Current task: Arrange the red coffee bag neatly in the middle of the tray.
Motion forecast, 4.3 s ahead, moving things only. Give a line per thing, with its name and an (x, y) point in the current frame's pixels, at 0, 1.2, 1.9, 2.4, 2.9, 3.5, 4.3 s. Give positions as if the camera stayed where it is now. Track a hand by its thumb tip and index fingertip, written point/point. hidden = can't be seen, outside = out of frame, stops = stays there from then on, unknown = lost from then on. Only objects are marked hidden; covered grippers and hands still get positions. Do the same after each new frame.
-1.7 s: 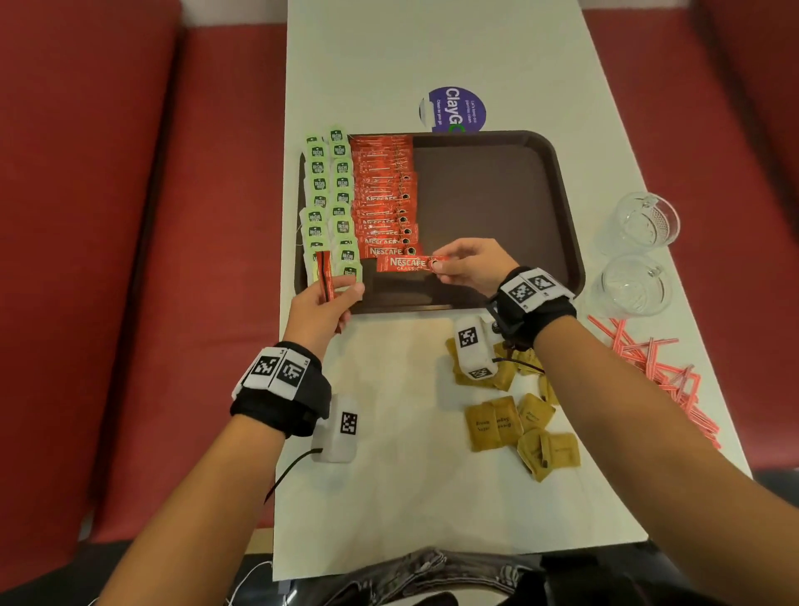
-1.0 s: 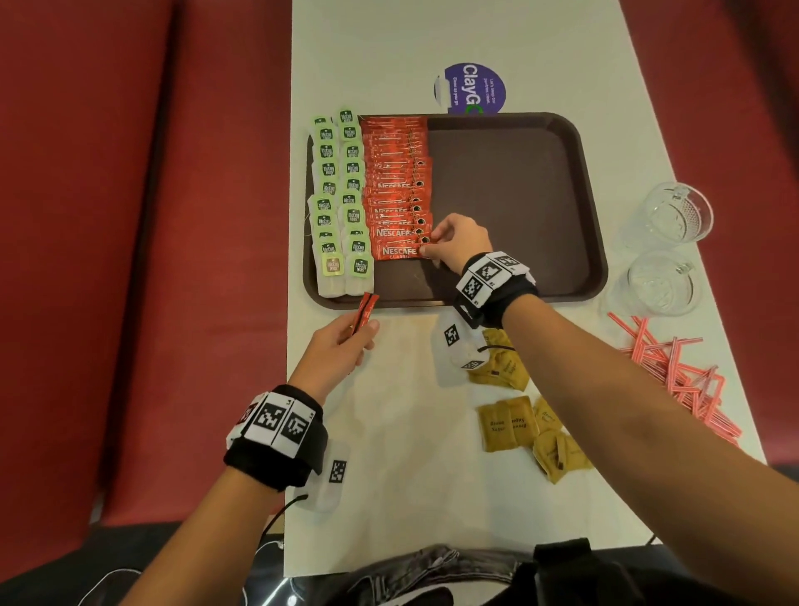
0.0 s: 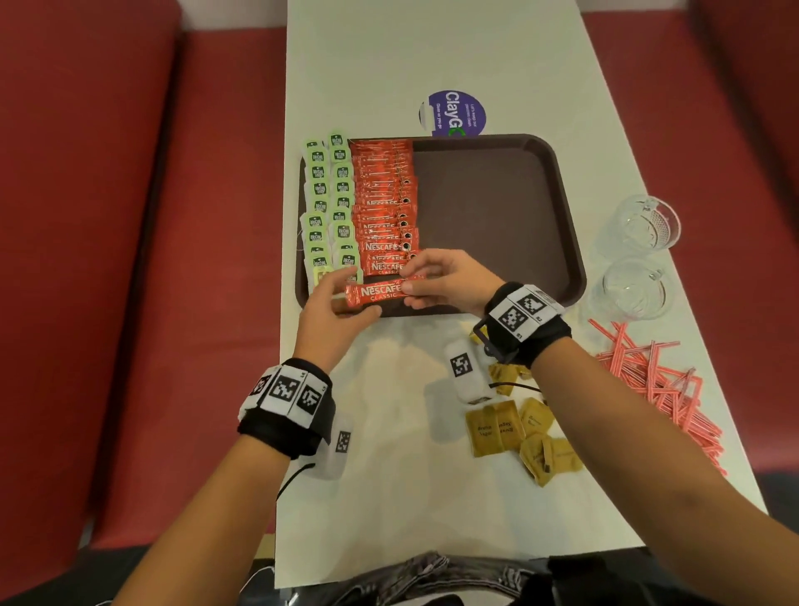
red Nescafe coffee sachet: (378, 291) (397, 268) hidden hidden hidden hidden (403, 279)
left hand: (374, 305)/(360, 271) (377, 263)/(380, 256) (402, 277)/(399, 229) (409, 260)/(393, 218) (410, 240)/(394, 203) stops
right hand: (405, 288)/(404, 277) (411, 266)/(425, 251) (430, 265)/(426, 253) (433, 243)/(425, 234) (429, 234)/(419, 225) (421, 217)/(412, 214) (426, 228)/(422, 221)

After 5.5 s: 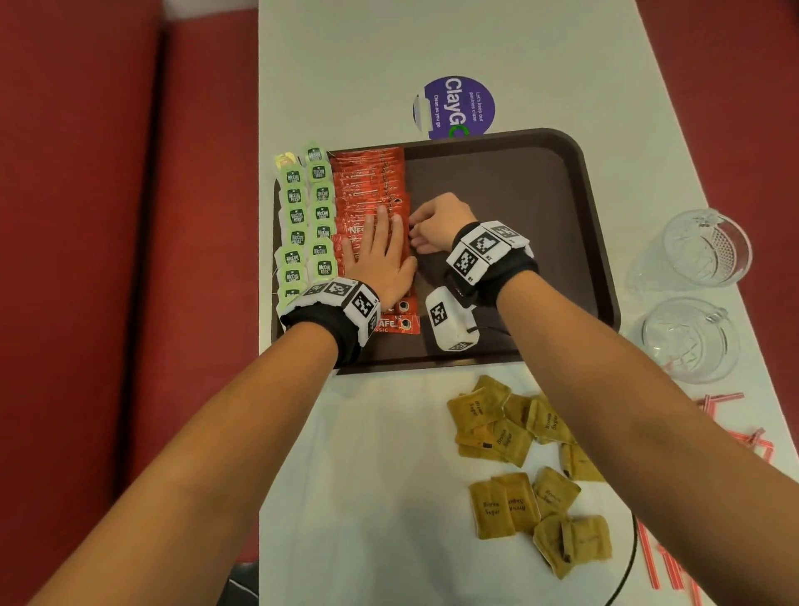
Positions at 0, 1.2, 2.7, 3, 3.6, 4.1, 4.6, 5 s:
left hand: (411, 254)/(396, 212) (406, 277)/(387, 228) (402, 295)/(375, 249) (403, 289)/(377, 246) (407, 288)/(379, 245) (404, 291)/(381, 246) (403, 292)/(375, 243) (386, 331)/(375, 286)
right hand: (414, 226)/(407, 220) (389, 178)/(386, 143) (400, 219)/(407, 212) (411, 210)/(412, 202) (400, 216)/(414, 179) (397, 185)/(410, 151) (418, 200)/(427, 165) (415, 330)/(426, 305)

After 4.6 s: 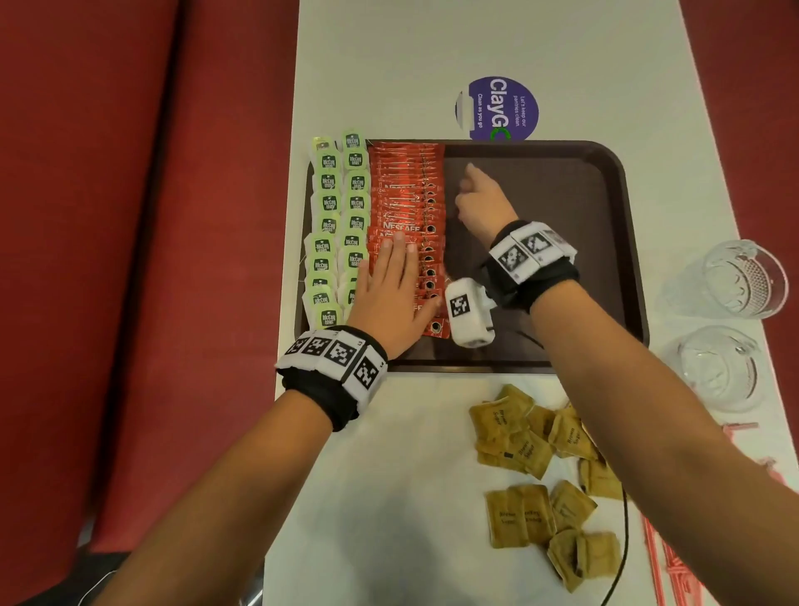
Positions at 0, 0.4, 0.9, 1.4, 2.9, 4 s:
left hand: (437, 293)/(411, 240) (415, 331)/(407, 284) (414, 334)/(408, 288) (414, 337)/(410, 289) (443, 312)/(434, 272) (436, 263)/(422, 225)
right hand: (457, 200)/(467, 165) (445, 332)/(457, 309) (446, 316)/(452, 302) (449, 316)/(455, 307) (483, 297)/(469, 284) (457, 241)/(446, 239)

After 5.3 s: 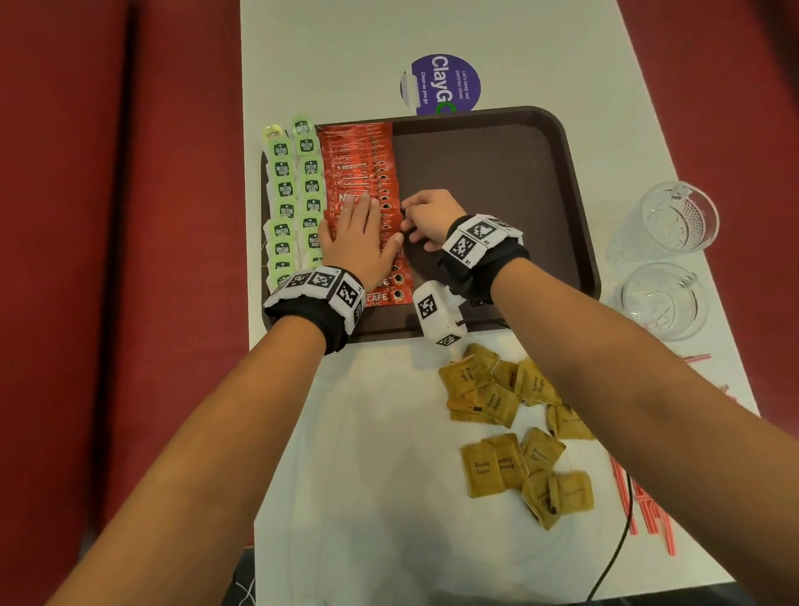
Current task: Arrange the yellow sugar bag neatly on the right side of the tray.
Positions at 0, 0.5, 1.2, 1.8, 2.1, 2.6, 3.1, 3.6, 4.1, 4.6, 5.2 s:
yellow sugar packet: hidden hidden (439, 338) (420, 300) (380, 157) (413, 150) (401, 145) stops
yellow sugar packet: hidden hidden (506, 388) (481, 324) (454, 186) (443, 139) (435, 132) stops
left hand: (396, 231)/(373, 196) (455, 340)/(447, 306) (454, 369)/(444, 353) (435, 296)/(444, 287) (394, 132)/(400, 115) (415, 120)/(421, 117) (407, 106)/(413, 105) (403, 96)/(412, 98) (403, 100)/(412, 100) (408, 100)/(414, 101) (414, 130)/(416, 129)
right hand: (410, 205)/(397, 203) (487, 313)/(472, 308) (504, 399)/(518, 390) (484, 306)/(479, 311) (458, 168)/(462, 168) (448, 120)/(441, 120) (441, 105)/(431, 105) (445, 103)/(431, 105) (439, 107)/(427, 109) (442, 104)/(429, 105) (448, 112)/(451, 101)

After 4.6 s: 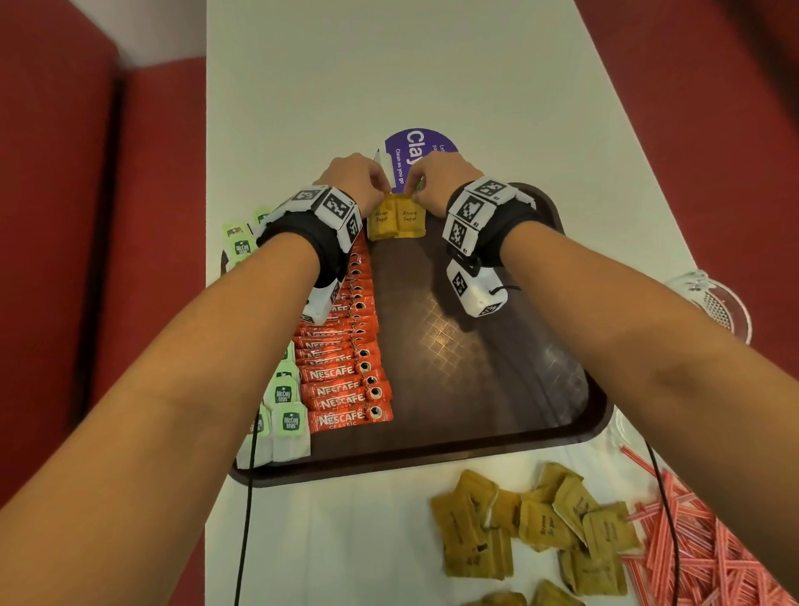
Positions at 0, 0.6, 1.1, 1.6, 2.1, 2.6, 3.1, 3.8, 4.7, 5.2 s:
yellow sugar packet: hidden hidden hidden (459, 523) (469, 523) (401, 543) (382, 455) (403, 256) (383, 240) (384, 243)
yellow sugar packet: hidden hidden hidden hidden hidden (470, 490) (453, 419) (440, 230) (413, 232) (414, 222)
left hand: (380, 186)/(387, 185) (388, 217)/(390, 214) (393, 206)/(391, 203) (463, 550)/(456, 489) (453, 545)/(454, 539) (398, 558)/(395, 570) (364, 440)/(372, 444) (399, 235)/(404, 230) (383, 216)/(385, 211) (439, 363)/(441, 350)
right hand: (417, 187)/(404, 187) (425, 196)/(427, 184) (421, 229)/(436, 225) (471, 458)/(461, 451) (479, 578)/(485, 524) (484, 542)/(485, 522) (471, 477)/(461, 442) (446, 232)/(443, 231) (421, 231)/(427, 220) (441, 344)/(443, 326)

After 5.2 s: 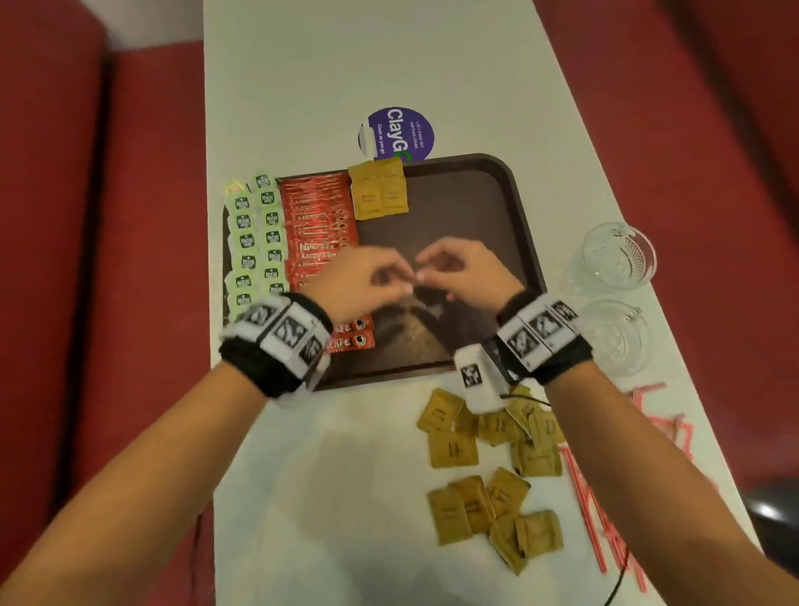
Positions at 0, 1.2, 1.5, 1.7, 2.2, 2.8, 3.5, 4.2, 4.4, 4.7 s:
yellow sugar packet: (441, 411) (417, 400) (387, 311) (378, 260) (369, 215) (371, 212) (374, 216) (373, 241) stops
yellow sugar packet: (453, 449) (443, 439) (427, 305) (416, 242) (399, 205) (397, 206) (398, 207) (400, 236) stops
yellow sugar packet: (448, 514) (448, 514) (448, 514) (448, 514) (448, 514) (448, 514) (448, 514) (448, 514) (451, 509) (438, 484)
left hand: (412, 287)/(414, 278) (413, 398)/(427, 395) (399, 303)/(397, 279) (382, 244)/(389, 240) (364, 198)/(379, 190) (371, 194)/(378, 183) (382, 204)/(385, 194) (449, 521)/(443, 475) (450, 515)/(445, 484) (435, 488)/(444, 456)
right hand: (414, 276)/(416, 262) (443, 432)/(437, 420) (423, 296)/(433, 298) (417, 239)/(426, 234) (408, 198)/(410, 193) (401, 195)/(404, 193) (410, 209)/(413, 203) (489, 445)/(476, 408) (457, 486)/(459, 439) (457, 487)/(460, 474)

